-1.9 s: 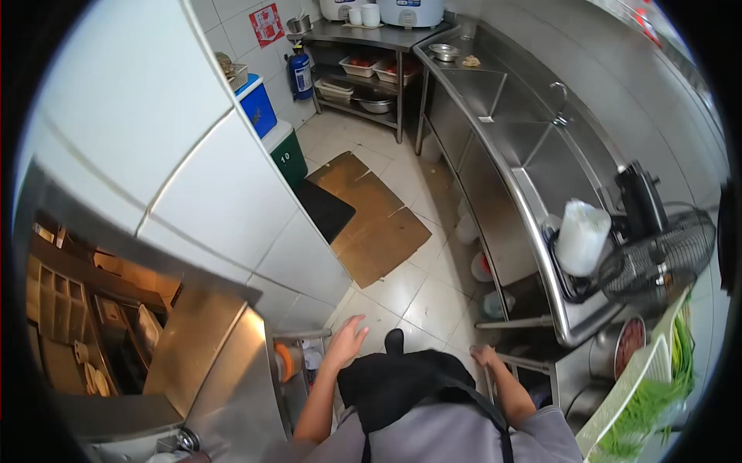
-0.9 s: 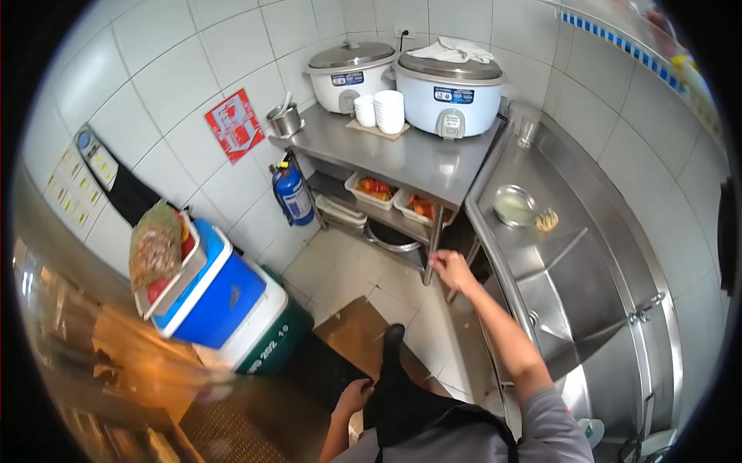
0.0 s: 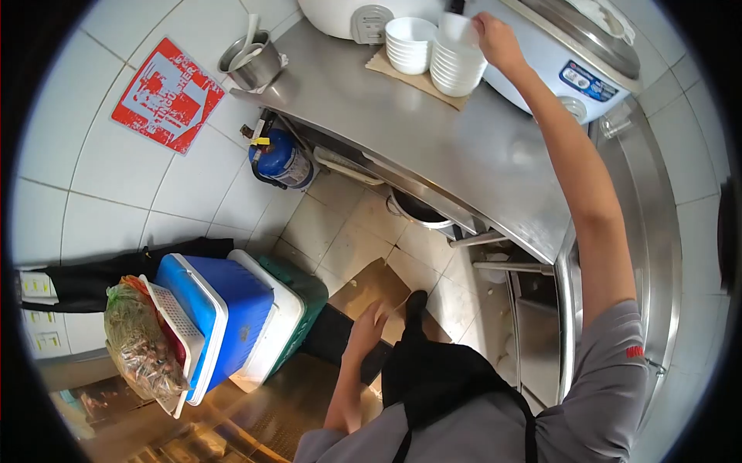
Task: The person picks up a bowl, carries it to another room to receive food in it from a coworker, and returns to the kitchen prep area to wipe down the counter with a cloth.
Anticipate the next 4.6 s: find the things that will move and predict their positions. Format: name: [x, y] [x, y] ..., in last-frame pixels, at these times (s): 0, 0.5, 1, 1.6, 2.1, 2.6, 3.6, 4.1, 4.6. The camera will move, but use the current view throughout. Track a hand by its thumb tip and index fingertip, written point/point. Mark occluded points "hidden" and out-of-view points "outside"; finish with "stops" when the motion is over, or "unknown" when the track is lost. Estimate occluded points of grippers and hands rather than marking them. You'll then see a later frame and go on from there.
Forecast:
small white bowl: [459, 31] [466, 320] [515, 446] outside outside outside outside outside outside
left hand: [385, 313]/[379, 298] [443, 321]/[460, 315] [536, 453]/[522, 461] outside outside outside outside outside outside
right hand: [473, 20]/[474, 19] [503, 354]/[499, 351] outside outside outside outside outside outside outside

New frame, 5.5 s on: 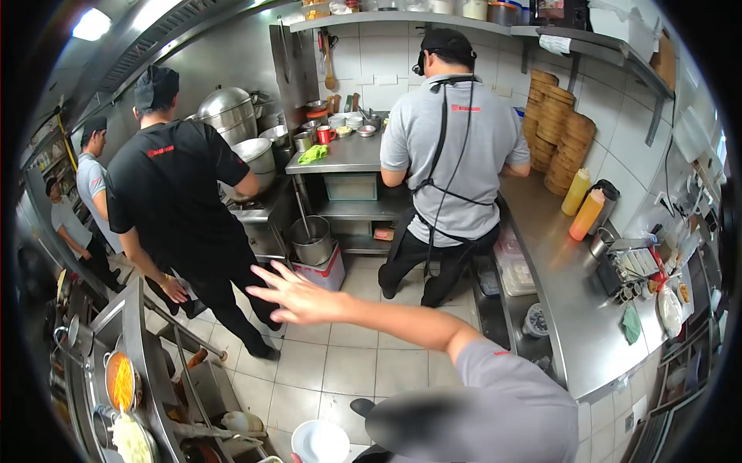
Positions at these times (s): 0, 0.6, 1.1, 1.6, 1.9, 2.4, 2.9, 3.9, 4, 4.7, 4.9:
small white bowl: [320, 443] [217, 378] [161, 315] [137, 305] [127, 300] [115, 279] [112, 265] [92, 258] [89, 253] [78, 243] [78, 239]
left hand: [289, 448]/[305, 433] [198, 391]/[214, 380] [145, 326]/[158, 316] [123, 317]/[132, 309] [114, 312]/[122, 302] [103, 287]/[112, 286] [102, 271]/[112, 273] [84, 263]/[91, 261] [81, 256]/[88, 255] [72, 245]/[77, 244] [72, 241]/[77, 240]
right hand: [278, 321]/[253, 291] [150, 235]/[139, 225] [119, 237]/[125, 226] [126, 217]/[129, 208] [153, 240]/[151, 232] [185, 262]/[189, 260] [133, 276]/[132, 277] [136, 264]/[138, 264] [136, 261]/[138, 261] [123, 238]/[124, 237] [126, 242]/[128, 242]

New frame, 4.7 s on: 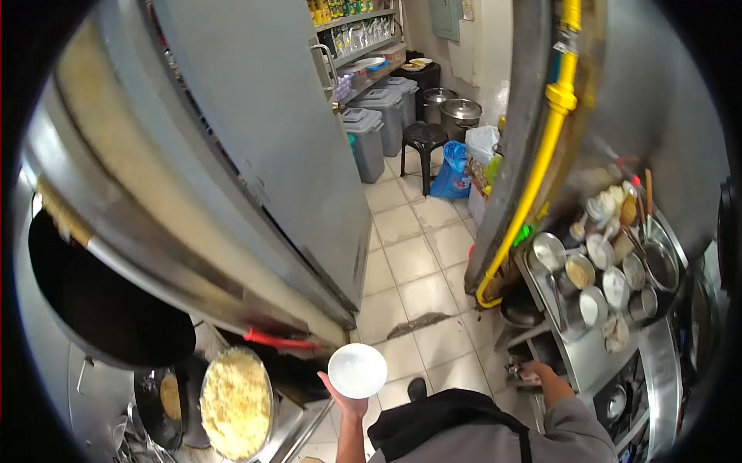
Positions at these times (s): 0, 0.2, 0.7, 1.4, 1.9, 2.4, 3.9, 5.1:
small white bowl: [357, 370] [356, 281] [369, 162] [364, 96] [346, 79] [351, 77] [408, 65] [411, 64]
left hand: [317, 375]/[346, 354] [318, 279]/[344, 269] [347, 156]/[364, 157] [350, 91]/[359, 93] [338, 76]/[345, 78] [343, 74]/[351, 76] [400, 64]/[407, 66] [404, 62]/[410, 64]
right hand: [520, 377]/[525, 380] [516, 378]/[519, 383] [483, 281]/[484, 286] [426, 148]/[427, 151] [420, 117]/[419, 120] [415, 99]/[414, 100] [426, 60]/[426, 60] [425, 55]/[424, 56]

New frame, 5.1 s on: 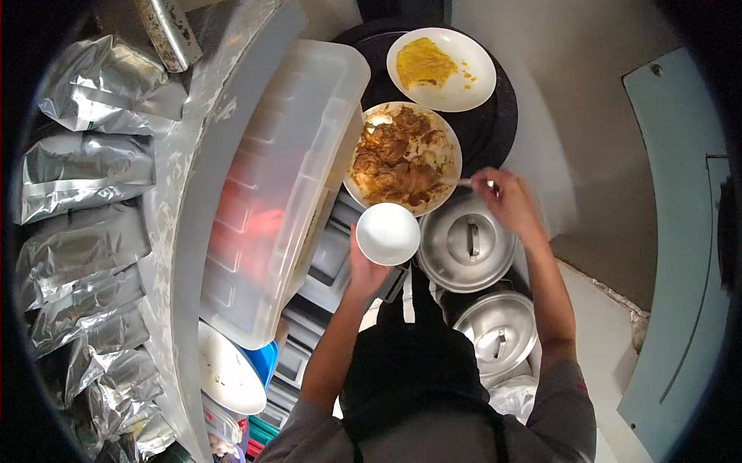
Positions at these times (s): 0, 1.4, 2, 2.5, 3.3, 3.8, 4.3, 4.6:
small white bowl: [387, 234] [365, 280] [362, 285] [366, 282] [371, 268] [379, 218] [370, 226] [370, 255]
metal serving spoon: [450, 182] [396, 190] [391, 175] [445, 155] [439, 149] [426, 177] [464, 162] [455, 173]
left hand: [352, 226]/[384, 214] [338, 265]/[366, 257] [332, 269]/[360, 261] [338, 267]/[365, 259] [339, 257]/[366, 245] [345, 213]/[373, 200] [338, 219]/[367, 204] [343, 244]/[371, 230]
right hand: [480, 187]/[478, 183] [396, 196]/[402, 198] [401, 189]/[404, 189] [456, 168]/[455, 164] [452, 149]/[450, 149] [461, 179]/[456, 176] [493, 174]/[491, 171] [484, 183]/[480, 183]

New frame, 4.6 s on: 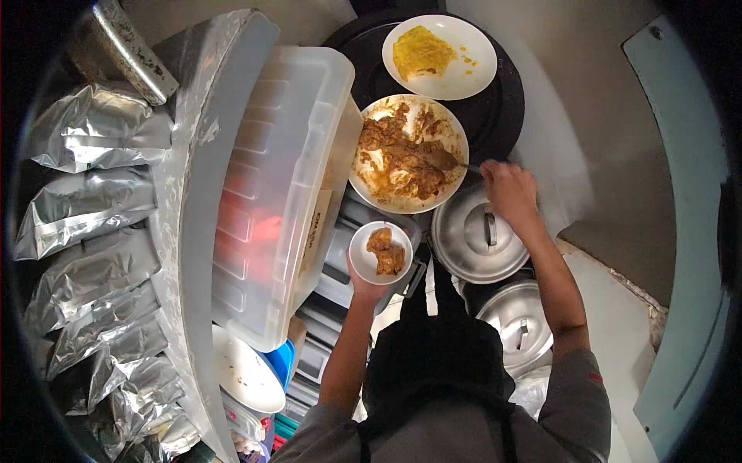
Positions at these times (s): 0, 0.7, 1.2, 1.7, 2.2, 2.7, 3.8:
small white bowl: [380, 252] [384, 267] [380, 267] [381, 258] [380, 260] [376, 265] [376, 254]
metal serving spoon: [459, 164] [426, 125] [466, 124] [474, 163] [454, 136] [422, 143] [450, 176]
left hand: [352, 243]/[380, 227] [357, 257]/[386, 241] [351, 258]/[382, 241] [351, 251]/[379, 234] [349, 255]/[377, 236] [346, 260]/[372, 241] [345, 250]/[372, 232]
right hand: [490, 172]/[486, 172] [454, 126]/[455, 128] [488, 129]/[489, 131] [502, 168]/[501, 165] [481, 143]/[481, 143] [436, 133]/[437, 133] [472, 158]/[476, 153]

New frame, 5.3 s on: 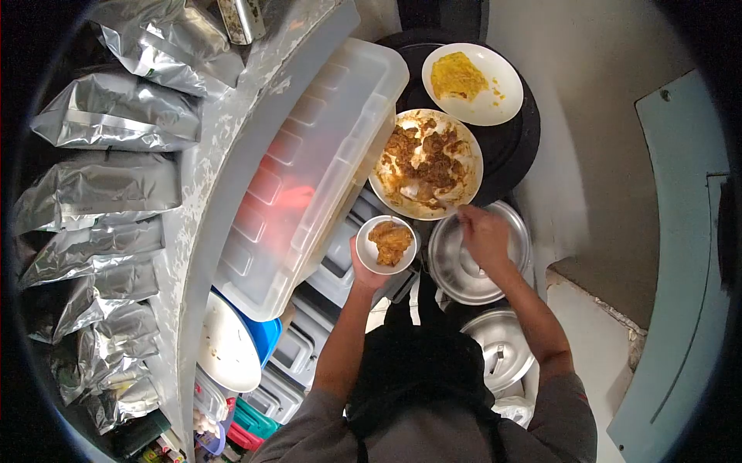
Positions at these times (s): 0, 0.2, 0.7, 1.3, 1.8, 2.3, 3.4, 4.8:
small white bowl: [386, 244] [385, 253] [374, 254] [372, 254] [371, 263] [373, 248] [318, 375] outside
metal serving spoon: [448, 206] [443, 204] [444, 169] [421, 200] [423, 205] [421, 214] hidden hidden
left hand: [357, 233]/[388, 222] [353, 236]/[390, 223] [349, 241]/[378, 230] [345, 247]/[372, 234] [343, 256]/[370, 241] [345, 242]/[372, 227] [293, 367]/[307, 353] outside
right hand: [465, 218]/[463, 213] [457, 212]/[456, 207] [455, 186]/[456, 176] [441, 212]/[440, 210] [436, 216]/[438, 213] [443, 255]/[439, 243] [454, 190]/[459, 173] outside

